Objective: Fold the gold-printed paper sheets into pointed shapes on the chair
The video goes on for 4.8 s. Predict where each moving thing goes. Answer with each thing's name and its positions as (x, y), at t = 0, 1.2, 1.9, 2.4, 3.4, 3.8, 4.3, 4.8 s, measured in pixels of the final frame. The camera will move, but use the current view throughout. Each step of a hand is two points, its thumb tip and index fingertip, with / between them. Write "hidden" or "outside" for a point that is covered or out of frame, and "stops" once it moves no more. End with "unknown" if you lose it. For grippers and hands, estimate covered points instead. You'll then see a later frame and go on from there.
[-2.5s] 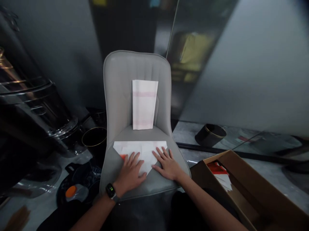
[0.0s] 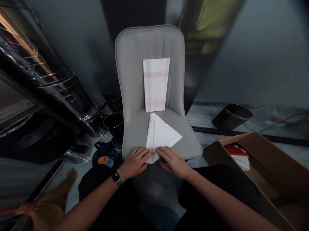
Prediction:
left hand: (146, 162)/(155, 153) (149, 153)/(149, 154) (152, 159)/(155, 158) (156, 160)/(160, 158) (150, 152)/(151, 149) (150, 153)/(150, 149) (152, 162)/(155, 152) (150, 168)/(155, 153)
right hand: (161, 162)/(153, 151) (155, 158)/(155, 156) (158, 160)/(154, 157) (162, 157)/(157, 154) (159, 154)/(155, 152) (158, 153)/(155, 154) (158, 153)/(156, 154) (156, 173)/(154, 160)

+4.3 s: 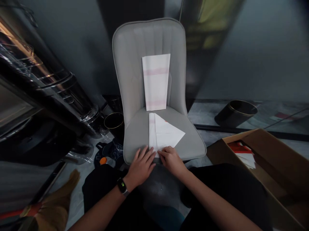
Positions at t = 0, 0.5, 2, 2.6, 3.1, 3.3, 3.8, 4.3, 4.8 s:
left hand: (154, 163)/(157, 153) (152, 169)/(157, 153) (151, 158)/(153, 158) (150, 158)/(152, 157) (154, 171)/(155, 156) (155, 173)/(155, 156) (155, 173)/(157, 156) (156, 174)/(159, 157) (155, 175)/(158, 159)
right hand: (160, 154)/(157, 155) (158, 174)/(156, 160) (164, 160)/(161, 159) (164, 160)/(159, 158) (162, 170)/(156, 158) (164, 175)/(157, 160) (164, 177)/(157, 158) (166, 170)/(158, 155) (167, 170)/(157, 156)

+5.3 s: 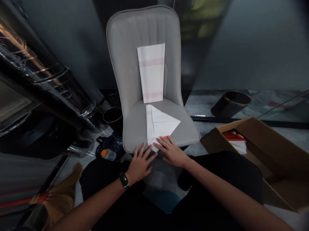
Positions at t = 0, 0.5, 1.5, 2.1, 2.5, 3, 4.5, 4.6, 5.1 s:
left hand: (152, 167)/(157, 153) (147, 148)/(150, 142) (148, 146)/(150, 145) (149, 147)/(150, 144) (147, 145)/(149, 145) (146, 150)/(150, 145) (152, 160)/(156, 146) (151, 159)/(156, 146) (151, 160)/(154, 145)
right hand: (165, 156)/(153, 144) (160, 153)/(154, 142) (162, 148)/(153, 145) (162, 148)/(155, 146) (161, 150)/(153, 147) (160, 149)/(154, 148) (164, 154)/(155, 146) stops

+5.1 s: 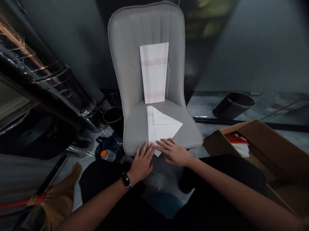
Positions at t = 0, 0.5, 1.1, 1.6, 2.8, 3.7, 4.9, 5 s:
white pointed folded paper with orange patch: (161, 126) (160, 127) (160, 125) (161, 125) (163, 122) (146, 103) (148, 116) (148, 115)
left hand: (152, 163)/(155, 148) (154, 152)/(158, 148) (154, 153)/(161, 146) (153, 139)/(156, 137) (154, 140)/(157, 140) (128, 118)/(128, 119) (132, 123)/(128, 124) (132, 123)/(128, 123)
right hand: (164, 157)/(154, 147) (161, 152)/(155, 145) (162, 148)/(156, 147) (160, 139)/(156, 138) (161, 144)/(159, 140) (202, 105)/(197, 105) (157, 111)/(158, 108) (158, 111)/(158, 111)

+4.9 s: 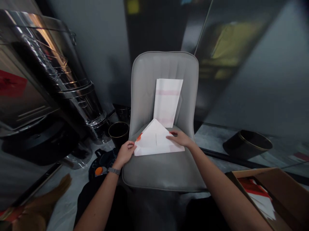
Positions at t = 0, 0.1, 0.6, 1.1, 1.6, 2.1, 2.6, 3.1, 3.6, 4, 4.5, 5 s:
white pointed folded paper with orange patch: (157, 141) (157, 140) (164, 149) (163, 149) (162, 149) (172, 148) (171, 150) (171, 148) (173, 149) (173, 146) (173, 148) (174, 149)
left hand: (140, 146)/(135, 146) (139, 145)/(135, 145) (143, 151)/(144, 147) (146, 157)/(141, 145) (139, 157)/(139, 153) (144, 150)/(144, 147) (146, 152)/(145, 148) (155, 158)/(152, 145) (178, 169)/(179, 158) (169, 164)/(178, 160) (185, 188)/(184, 176) (183, 181)/(183, 178)
right hand: (167, 137)/(168, 134) (168, 138)/(168, 137) (174, 151)/(175, 147) (176, 153)/(173, 146) (176, 153)/(174, 147) (163, 154)/(156, 147) (152, 160)/(151, 154) unknown

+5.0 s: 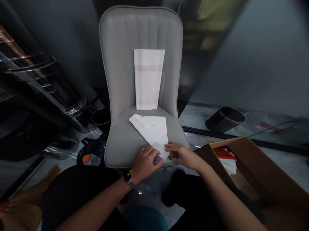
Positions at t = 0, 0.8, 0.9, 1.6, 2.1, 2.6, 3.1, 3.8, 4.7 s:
left hand: (161, 159)/(161, 156) (157, 160)/(156, 156) (152, 156)/(152, 158) (149, 156)/(151, 153) (150, 164)/(152, 154) (151, 167)/(152, 154) stops
right hand: (170, 157)/(164, 151) (161, 155)/(159, 155) (160, 153)/(158, 153) (153, 147)/(153, 147) (154, 158)/(150, 151) (154, 169)/(152, 152) (153, 169)/(153, 153) (152, 170)/(154, 152) (158, 152)/(155, 150)

